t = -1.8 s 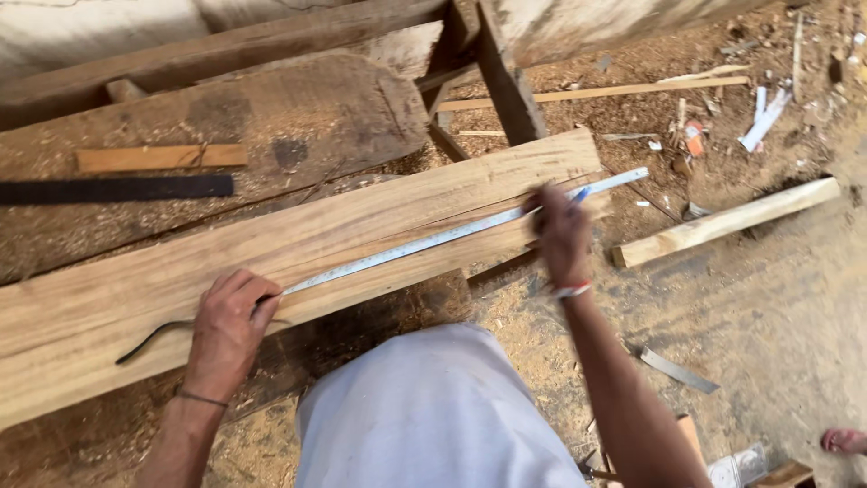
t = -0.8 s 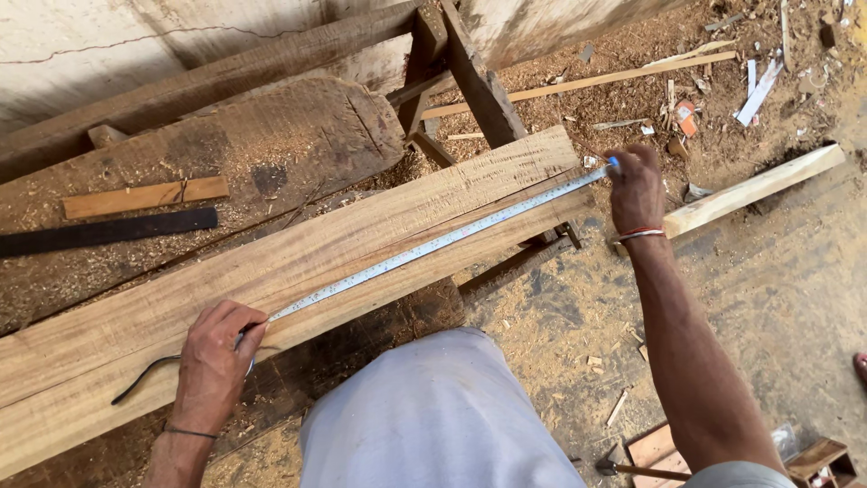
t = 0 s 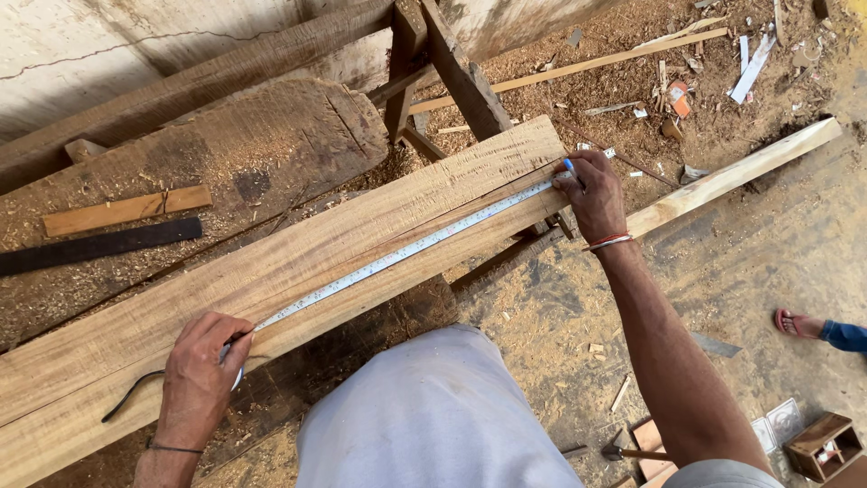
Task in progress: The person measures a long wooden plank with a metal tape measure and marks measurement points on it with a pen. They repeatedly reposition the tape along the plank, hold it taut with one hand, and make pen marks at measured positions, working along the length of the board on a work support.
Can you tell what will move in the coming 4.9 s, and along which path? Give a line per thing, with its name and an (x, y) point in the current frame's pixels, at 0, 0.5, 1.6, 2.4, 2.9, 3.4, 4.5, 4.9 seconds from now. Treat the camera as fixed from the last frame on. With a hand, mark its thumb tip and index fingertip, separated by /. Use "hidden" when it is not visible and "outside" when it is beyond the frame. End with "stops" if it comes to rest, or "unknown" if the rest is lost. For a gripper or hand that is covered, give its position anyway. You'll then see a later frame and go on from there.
metal tape measure: (400, 255) (398, 255) (423, 245) (419, 245) (418, 246) (418, 246) (412, 248) (398, 252)
blue ballpoint pen: (574, 174) (575, 170) (603, 184) (596, 185) (594, 186) (594, 186) (601, 153) (589, 141)
right hand: (556, 181)/(557, 174) (557, 178)/(559, 167) (573, 179)/(560, 181) (564, 184)/(556, 185) (564, 184)/(554, 185) (563, 185)/(555, 184) (593, 151)/(593, 151) (573, 165)/(569, 167)

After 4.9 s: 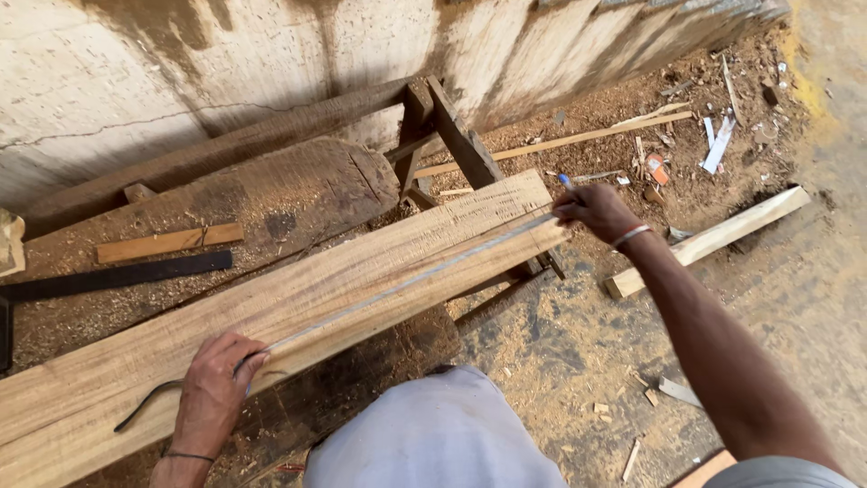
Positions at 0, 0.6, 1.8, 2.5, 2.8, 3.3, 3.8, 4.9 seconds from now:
blue ballpoint pen: (572, 190) (547, 199) (549, 202) (555, 202) stops
right hand: (559, 209)/(556, 213) (532, 219)/(529, 221) (531, 219)/(527, 219) (536, 218)/(533, 218) stops

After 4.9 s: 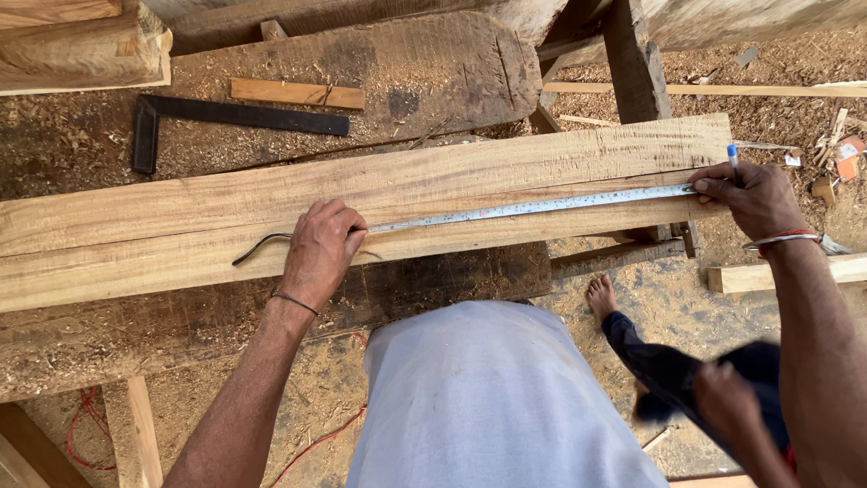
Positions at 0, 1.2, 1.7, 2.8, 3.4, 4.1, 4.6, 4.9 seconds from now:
metal tape measure: (522, 209) (522, 208) (520, 219) (255, 271) (252, 253) (288, 244) (263, 237) (248, 237)
blue ballpoint pen: (736, 165) (736, 165) (742, 177) (448, 183) (453, 185) (473, 183) hidden hidden
left hand: (364, 236)/(357, 234) (364, 236)/(357, 234) (358, 245)/(354, 245) (113, 325)/(109, 313) (110, 290)/(109, 278) (117, 277)/(123, 276) (32, 273)/(43, 268) outside
right hand: (699, 181)/(694, 178) (697, 181)/(693, 179) (704, 185)/(701, 190) (437, 208)/(439, 211) (431, 207)/(432, 205) (438, 211)/(447, 214) (457, 210)/(466, 213) (465, 204)/(474, 207)

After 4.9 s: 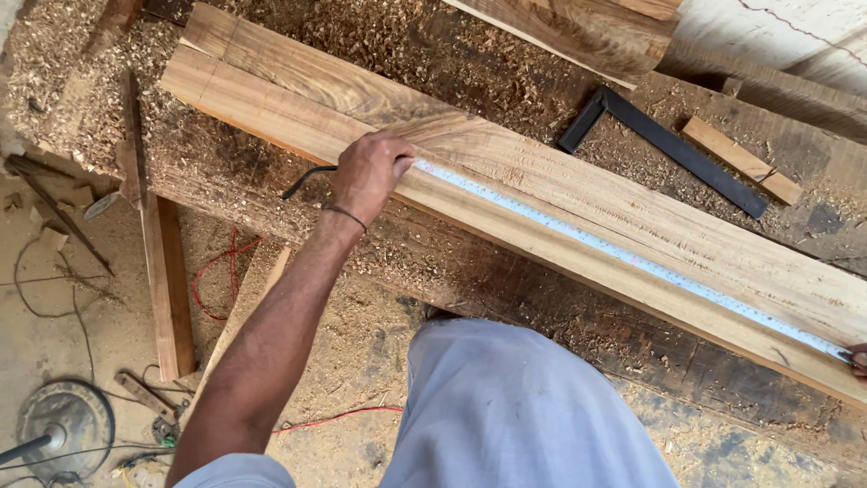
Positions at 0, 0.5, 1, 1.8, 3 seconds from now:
metal tape measure: (616, 253) (620, 251) (621, 253) (618, 252) (573, 234)
right hand: (821, 340)/(815, 344) (820, 336)/(816, 340) (821, 332)/(817, 335) (845, 325)/(834, 328) (852, 341)/(845, 338)

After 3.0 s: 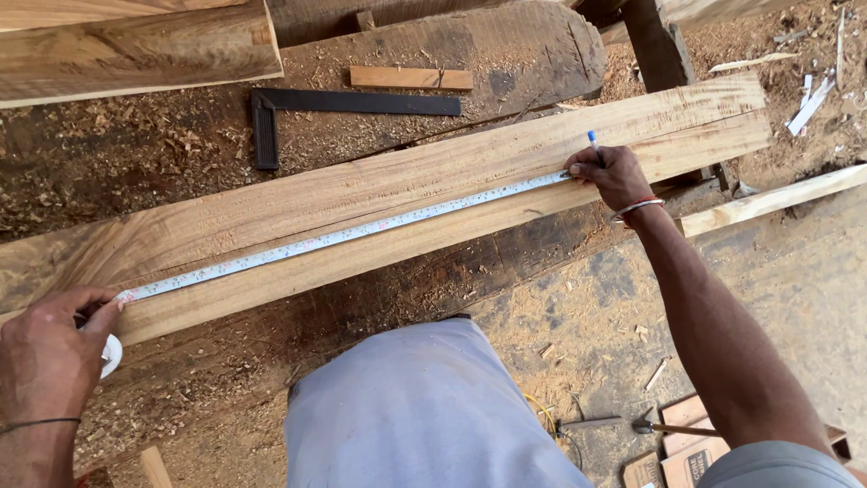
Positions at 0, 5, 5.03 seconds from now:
metal tape measure: (332, 239) (369, 229) (367, 229)
left hand: (117, 306)/(106, 307) (141, 295)/(138, 295) (140, 296)/(138, 297)

